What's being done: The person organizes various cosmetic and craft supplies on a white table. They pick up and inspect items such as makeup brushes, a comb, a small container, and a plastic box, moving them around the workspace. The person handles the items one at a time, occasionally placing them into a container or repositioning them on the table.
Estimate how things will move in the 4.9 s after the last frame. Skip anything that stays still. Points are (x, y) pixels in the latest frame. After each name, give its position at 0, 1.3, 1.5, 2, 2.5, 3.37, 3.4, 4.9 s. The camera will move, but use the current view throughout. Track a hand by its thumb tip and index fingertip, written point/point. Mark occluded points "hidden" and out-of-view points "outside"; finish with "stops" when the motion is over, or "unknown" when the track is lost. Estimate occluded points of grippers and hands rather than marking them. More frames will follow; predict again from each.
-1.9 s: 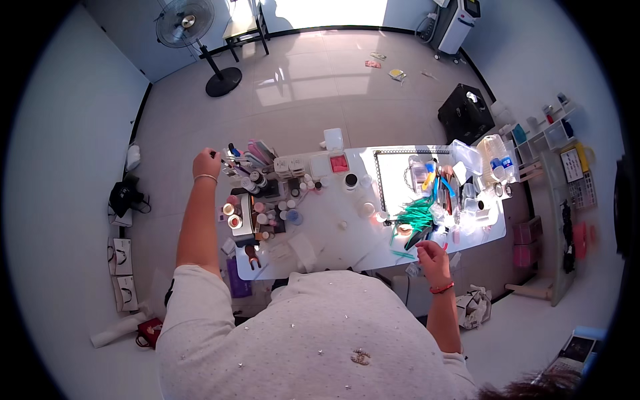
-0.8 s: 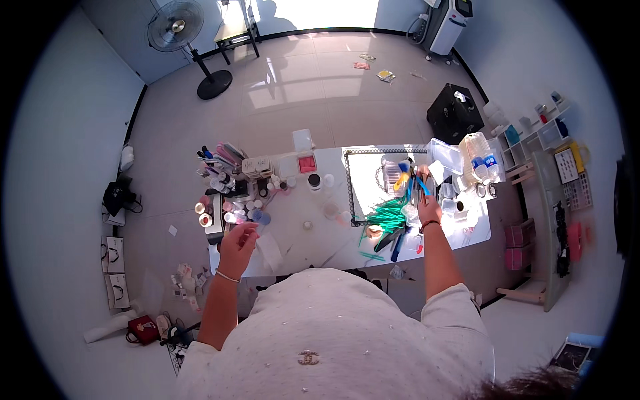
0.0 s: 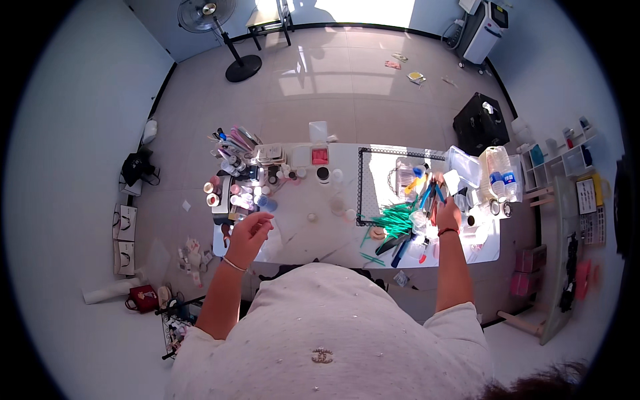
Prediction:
blue-handled nippers: (433, 192) (250, 223) (246, 227) (240, 225) (235, 216) (202, 196) (195, 191) (179, 176)
clear pen with black cap: hidden hidden hidden (433, 198) (364, 193) (270, 217) (257, 206) hidden
left hand: (268, 226)/(271, 218) (251, 228)/(251, 231) (244, 233)/(245, 238) (246, 237)/(248, 244) (238, 213)/(254, 214) (243, 202)/(245, 198) (235, 194)/(236, 190) (183, 165)/(188, 160)
right hand: (440, 203)/(444, 203) (428, 212)/(434, 212) (429, 210)/(436, 209) (434, 214)/(436, 215) (377, 224)/(369, 219) (319, 248)/(314, 238) (319, 247)/(313, 237) (418, 251)/(419, 249)

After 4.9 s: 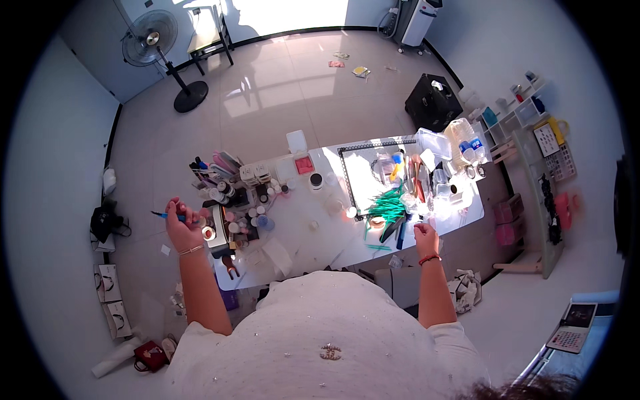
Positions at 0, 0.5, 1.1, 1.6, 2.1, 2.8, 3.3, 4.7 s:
blue-handled nippers: (170, 215) (246, 251) (252, 261) (281, 214) (243, 213) (152, 178) (169, 169) (221, 274)
fluffy rose-gold makeup brush: (415, 168) (415, 168) (412, 162) (350, 191) (289, 211) (176, 176) (192, 172) (184, 172)
left hand: (172, 202)/(176, 196) (250, 242)/(258, 230) (255, 250)/(261, 241) (308, 212)/(305, 197) (267, 205)/(265, 208) (168, 166)/(162, 174) (184, 161)/(176, 167) (244, 264)/(225, 242)
right hand: (416, 228)/(416, 227) (410, 192)/(415, 192) (417, 177)/(418, 180) (387, 216)/(385, 210) (379, 225)/(376, 214) (399, 223)/(400, 212) (404, 246)/(407, 238) (406, 185)/(409, 183)

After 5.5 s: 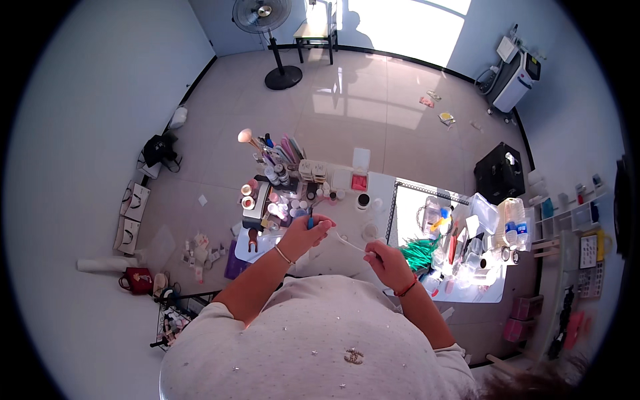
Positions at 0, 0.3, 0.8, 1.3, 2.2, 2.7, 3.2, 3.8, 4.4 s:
blue-handled nippers: (310, 220) (273, 200) (223, 146) (220, 142) (244, 138) (223, 149) (218, 202) (275, 206) (264, 176)
small white cleaning brush: (348, 243) (314, 212) (243, 146) (245, 144) (260, 153) hidden hidden hidden hidden
long pale nail file: hidden hidden hidden hidden hidden hidden (454, 244) (402, 231) (304, 188)
left hand: (329, 222)/(333, 226) (290, 199)/(292, 201) (236, 146)/(234, 146) (232, 138)/(229, 143) (253, 138)/(257, 143) (234, 146)/(238, 150) (231, 201)/(236, 198) (293, 204)/(301, 204) (283, 178)/(284, 182)
right hand: (371, 255)/(372, 249) (385, 255)/(387, 247) (401, 267)/(402, 261) (401, 288)/(402, 283) (407, 290)/(407, 286) (437, 280)/(438, 277) (455, 258)/(452, 261) (407, 253)/(407, 252) (400, 261)/(398, 257)

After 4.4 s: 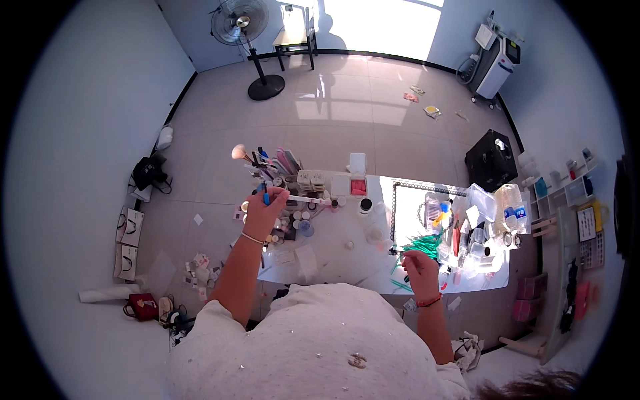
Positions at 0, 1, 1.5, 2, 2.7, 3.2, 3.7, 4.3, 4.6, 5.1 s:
blue-handled nippers: (264, 193) (246, 151) (229, 157) (225, 217) (240, 258) (265, 240) (325, 237) (221, 171) (235, 153) (260, 155)
long pale nail file: (306, 200) (264, 167) hidden hidden hidden hidden hidden hidden hidden hidden
slim pale pink tool: hidden hidden hidden hidden (450, 213) (454, 207) (356, 256) (246, 170) (262, 160) hidden
left hand: (284, 193)/(285, 197) (253, 152)/(252, 157) (239, 158)/(239, 156) (236, 208)/(239, 217) (254, 251)/(260, 250) (282, 235)/(288, 234) (341, 247)/(341, 237) (236, 168)/(234, 169) (250, 154)/(245, 157) (272, 160)/(266, 160)
right hand: (408, 260)/(406, 257) (418, 285)/(416, 283) (424, 279)/(423, 277) (440, 257)/(442, 252) (450, 217)/(451, 221) (447, 218)/(446, 221) (375, 264)/(373, 260) (411, 259)/(409, 257) (414, 273)/(413, 271) (414, 280)/(413, 279)

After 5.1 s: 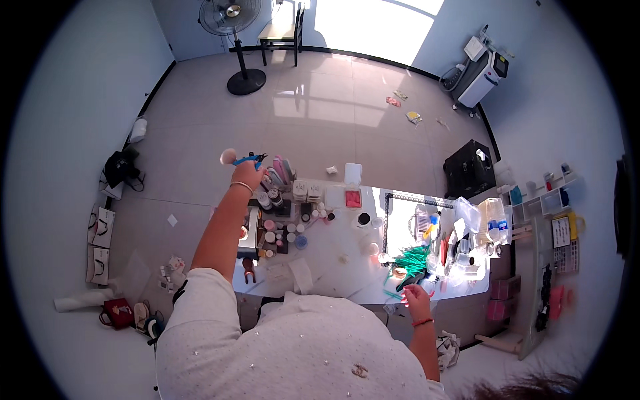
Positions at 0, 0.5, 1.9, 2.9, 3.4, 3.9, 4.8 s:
blue-handled nippers: (250, 160) (225, 190) (272, 278) (367, 269) (352, 266) (343, 267) (334, 265)
green and black nail brush: hidden hidden (441, 223) (433, 283) (427, 288) (415, 291) (408, 295)
left hand: (263, 166)/(256, 165) (239, 187)/(245, 186) (287, 273)/(292, 271) (390, 285)/(390, 282) (376, 283)/(376, 279) (367, 284)/(364, 280) (358, 283)/(355, 280)
right hand: (407, 290)/(405, 289) (420, 283)/(419, 281) (435, 228)/(438, 230) (441, 288)/(443, 278) (436, 292)/(434, 283) (420, 295)/(422, 288) (411, 300)/(413, 293)

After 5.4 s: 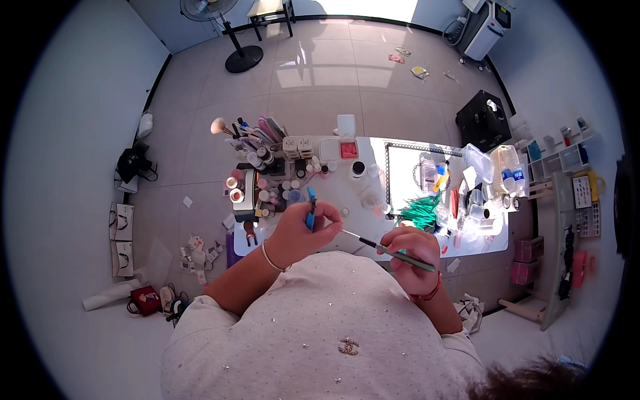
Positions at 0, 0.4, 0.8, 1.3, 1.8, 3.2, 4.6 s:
blue-handled nippers: (311, 210) (309, 209) (309, 210) (306, 212) (302, 208) (219, 141) (295, 210)
green and black nail brush: (389, 251) (388, 256) (387, 255) (394, 250) (353, 234) (240, 140) hidden
left hand: (338, 229)/(334, 225) (336, 227)/(333, 224) (336, 228)/(333, 225) (337, 228)/(335, 223) (337, 235)/(337, 215) (237, 144)/(233, 143) (312, 212)/(314, 212)
right hand: (396, 258)/(392, 249) (396, 262)/(390, 253) (394, 264)/(388, 257) (399, 257)/(399, 251) (367, 249)/(369, 236) (434, 250)/(433, 248) (435, 241)/(438, 244)

